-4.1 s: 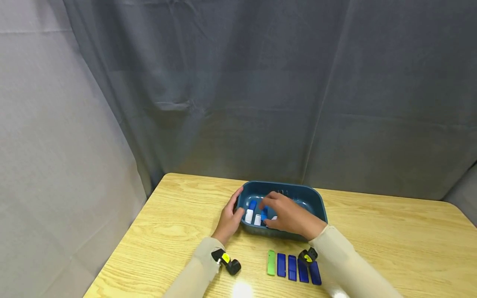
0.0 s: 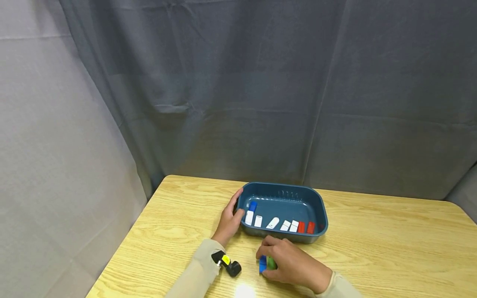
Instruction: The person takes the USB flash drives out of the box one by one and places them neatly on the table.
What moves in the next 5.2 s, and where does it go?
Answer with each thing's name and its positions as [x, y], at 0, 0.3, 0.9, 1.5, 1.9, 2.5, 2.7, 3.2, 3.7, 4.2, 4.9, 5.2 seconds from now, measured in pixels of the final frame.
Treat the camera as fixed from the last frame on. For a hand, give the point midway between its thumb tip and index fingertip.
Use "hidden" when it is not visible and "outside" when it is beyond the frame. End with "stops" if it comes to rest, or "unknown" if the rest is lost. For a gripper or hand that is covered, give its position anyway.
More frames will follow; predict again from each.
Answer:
right hand: [267, 264] [266, 264] [267, 265] [265, 265] [265, 264] [265, 265] [265, 265] [264, 263] [262, 247] [259, 224] [257, 210] [259, 207]

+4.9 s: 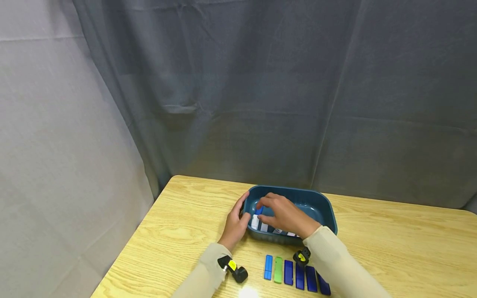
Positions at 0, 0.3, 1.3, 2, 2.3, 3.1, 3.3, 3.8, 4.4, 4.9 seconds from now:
blue USB flash drive: [259, 210] [259, 210] [259, 213] [263, 213] [264, 214] [268, 212] [269, 212] [270, 213] [270, 211] [274, 213]
right hand: [263, 213] [265, 210] [264, 212] [267, 213] [268, 213] [271, 214] stops

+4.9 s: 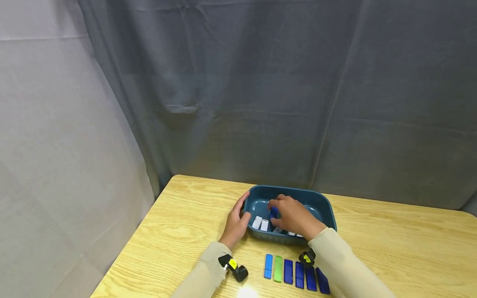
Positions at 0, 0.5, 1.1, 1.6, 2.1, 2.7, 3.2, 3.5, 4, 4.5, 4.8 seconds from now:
blue USB flash drive: [274, 213] [273, 219] [267, 238] [265, 253] [261, 258] [261, 259] [260, 260] stops
right hand: [274, 213] [274, 220] [270, 236] [267, 250] [264, 256] [264, 256] [264, 257] stops

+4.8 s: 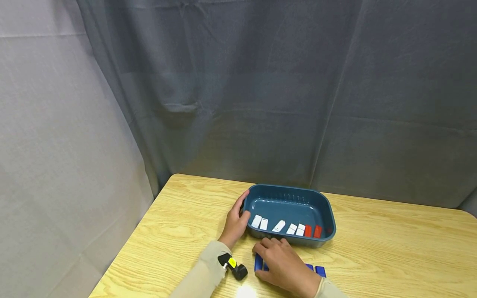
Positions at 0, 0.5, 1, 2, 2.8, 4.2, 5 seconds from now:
right hand: [262, 259] [262, 259] [265, 255] [310, 223] [314, 227] [311, 228] [309, 230]

